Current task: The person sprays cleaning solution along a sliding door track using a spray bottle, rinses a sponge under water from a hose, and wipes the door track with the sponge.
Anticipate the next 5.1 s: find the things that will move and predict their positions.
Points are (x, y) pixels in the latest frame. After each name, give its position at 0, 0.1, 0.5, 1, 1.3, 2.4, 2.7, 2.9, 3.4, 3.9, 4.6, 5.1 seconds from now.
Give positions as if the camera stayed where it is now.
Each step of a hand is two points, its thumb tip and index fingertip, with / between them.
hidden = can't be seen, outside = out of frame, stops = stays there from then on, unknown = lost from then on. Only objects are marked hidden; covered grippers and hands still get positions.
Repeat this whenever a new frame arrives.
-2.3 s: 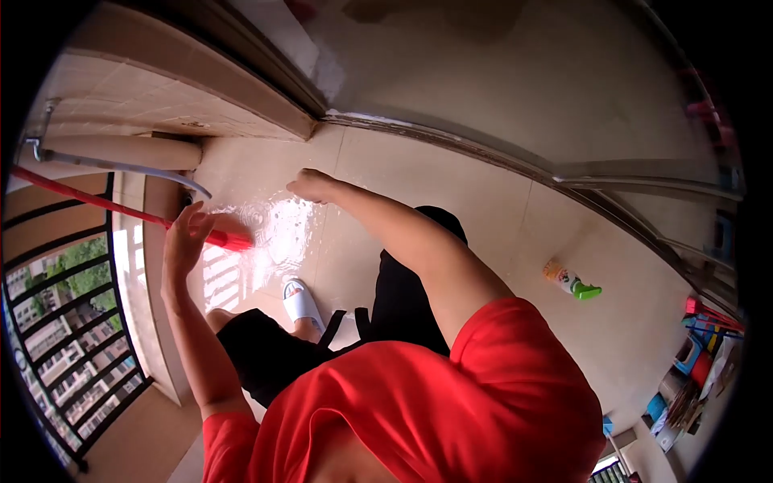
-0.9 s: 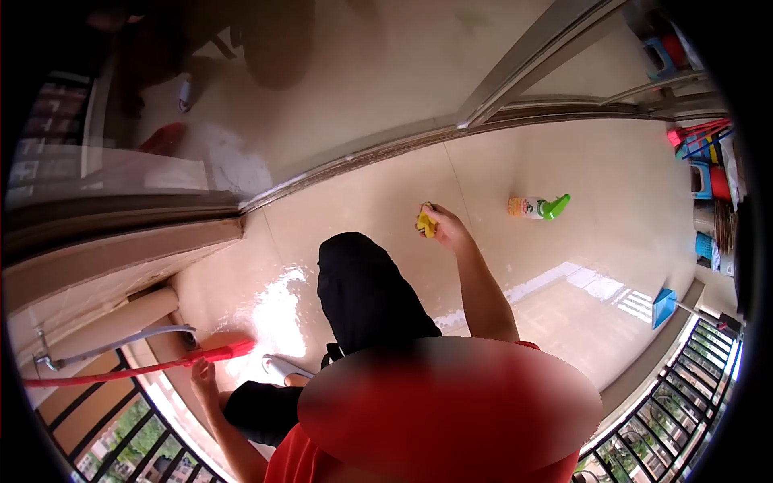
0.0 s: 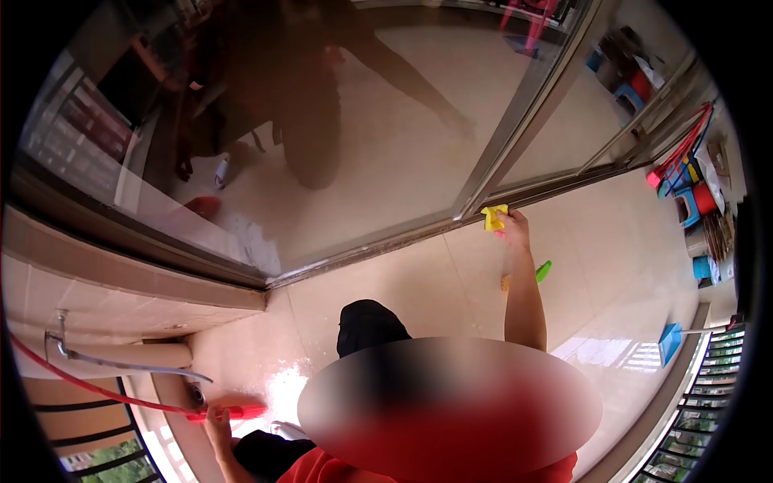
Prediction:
yellow and green sponge: (494, 217) (486, 213) (571, 98) (497, 61) (278, 188) (156, 241) hidden (164, 253) (145, 243) hidden (155, 264) (184, 270)
left hand: (226, 412)/(219, 407) (226, 409)/(219, 405) (225, 411)/(219, 404) (228, 415)/(221, 409) (230, 411)/(223, 405) (247, 395)/(236, 382) (247, 397)/(235, 383) (244, 399)/(232, 387) (244, 395)/(231, 382) (247, 398)/(233, 384) (245, 400)/(232, 386) (252, 394)/(240, 379)
right hand: (496, 212)/(497, 211) (495, 207)/(497, 206) (568, 102)/(579, 108) (471, 74)/(491, 55) (325, 183)/(302, 164) (178, 238)/(154, 239) (42, 192)/(25, 191) (179, 249)/(159, 249) (162, 243)/(138, 242) unknown

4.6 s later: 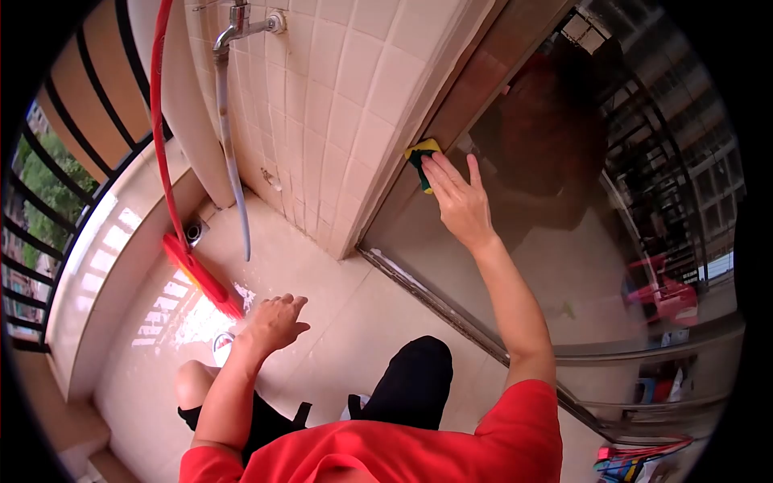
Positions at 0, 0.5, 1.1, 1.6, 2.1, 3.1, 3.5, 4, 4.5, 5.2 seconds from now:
yellow and green sponge: (425, 162) (406, 187) (396, 206) (386, 228) (377, 234) (372, 235) (387, 202) (378, 222) (379, 253) (367, 256)
left hand: (306, 327)/(303, 301) (317, 328)/(317, 304) (292, 306)/(300, 288) (273, 323)/(284, 300) (281, 332)/(293, 310) (285, 326)/(293, 306) (291, 326)/(298, 306) stops
right hand: (441, 186)/(428, 166) (418, 208)/(407, 192) (403, 221)/(398, 208) (384, 241)/(384, 227) (374, 249)/(377, 233) (370, 249)/(373, 235) (381, 219)/(384, 206) (372, 234)/(377, 222) (373, 262)/(377, 257) (374, 260)/(370, 254)

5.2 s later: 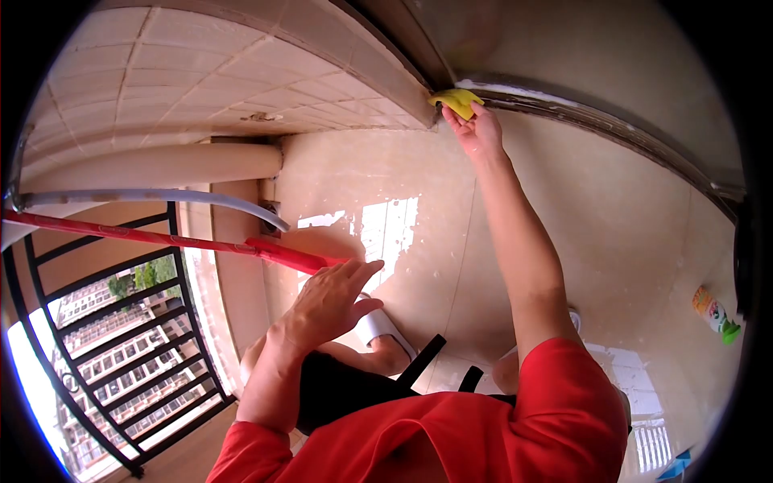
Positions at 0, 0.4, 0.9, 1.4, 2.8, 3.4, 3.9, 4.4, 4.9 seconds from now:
yellow and green sponge: (458, 101) (457, 108) (455, 85) (453, 78) (451, 81) (448, 74) (465, 126) (475, 101) (489, 94)
right hand: (472, 100)/(461, 95) (472, 108)/(461, 102) (457, 77)/(460, 79) (451, 74)/(451, 80) (450, 79)/(449, 82) (449, 76)/(447, 78) (480, 122)/(471, 116) (476, 101)/(477, 94) (485, 87)/(501, 93)

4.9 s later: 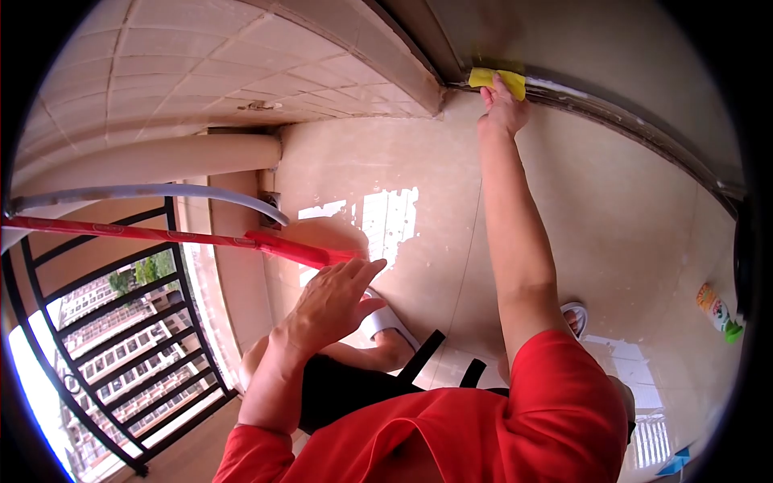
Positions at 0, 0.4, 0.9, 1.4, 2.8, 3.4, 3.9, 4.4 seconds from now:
yellow and green sponge: (498, 82) (477, 85) (489, 79) (514, 82) (523, 85) (521, 92) (470, 81) (477, 80)
left hand: (378, 300)/(381, 261) (373, 304)/(378, 265) (376, 302)/(380, 264) (376, 306)/(378, 270) (385, 291)/(391, 252) (381, 293)/(387, 256) (385, 284)/(391, 248) (389, 285)/(394, 248)
right hand: (494, 75)/(510, 81) (473, 86)/(485, 79) (479, 75)/(479, 79) (501, 77)/(501, 80) (517, 80)/(519, 84) (517, 88)/(519, 87) (461, 74)/(469, 75) (469, 73)/(477, 73)

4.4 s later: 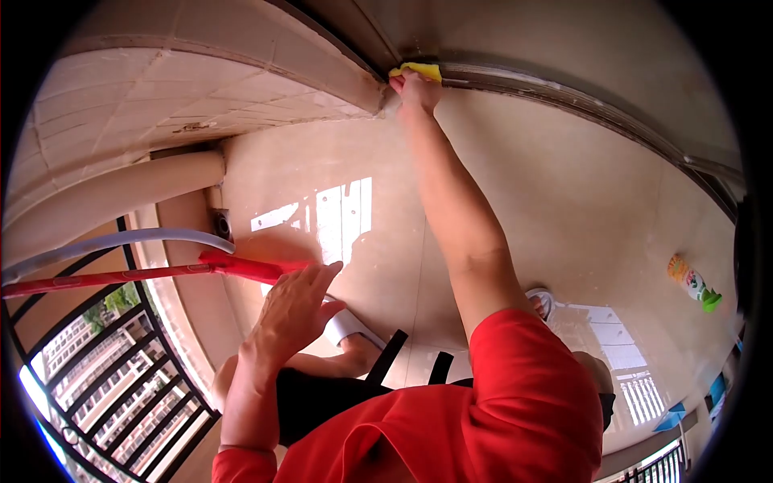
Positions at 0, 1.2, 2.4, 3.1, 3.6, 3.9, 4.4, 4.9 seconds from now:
yellow and green sponge: (417, 72) (526, 84) (514, 81) (583, 103) (617, 116) (613, 114) (643, 129) (666, 145)
left hand: (338, 304)/(338, 267) (409, 187)/(429, 152) (399, 12)/(402, 3) (395, 15)/(403, 5) (399, 11)/(405, 2) (400, 12)/(406, 3) (401, 12)/(408, 5) (397, 10)/(397, 5)
right hand: (407, 67)/(416, 66) (524, 80)/(520, 81) (508, 75)/(514, 79) (578, 97)/(581, 97) (616, 113)/(618, 117) (588, 113)/(613, 111) (618, 131)/(643, 128) (660, 144)/(665, 144)

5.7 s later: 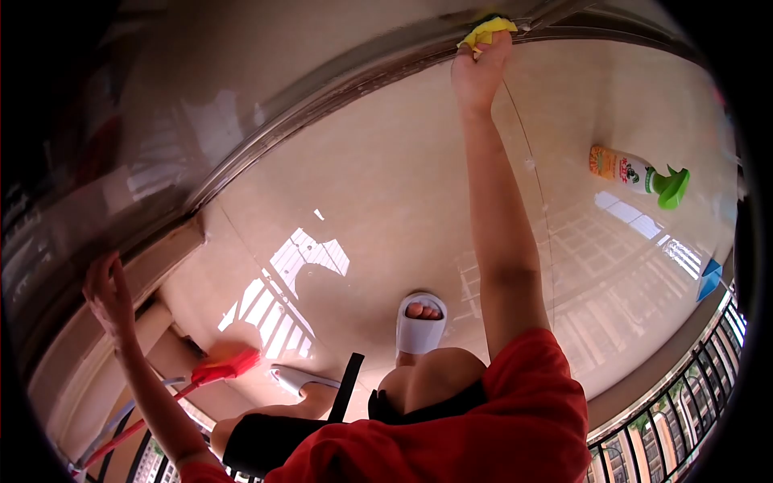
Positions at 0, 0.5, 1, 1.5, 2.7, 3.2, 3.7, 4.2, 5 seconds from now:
yellow and green sponge: (487, 31) (511, 32) (516, 31) (504, 35) (514, 30) (525, 31) (521, 29) (518, 33) (529, 21)
right hand: (473, 38)/(500, 30) (489, 34)/(524, 23) (498, 36)/(524, 26) (493, 29)/(515, 25) (519, 35)/(521, 22) (519, 34)/(529, 26) (527, 40)/(527, 26) (511, 44)/(519, 24) (544, 15)/(547, 15)

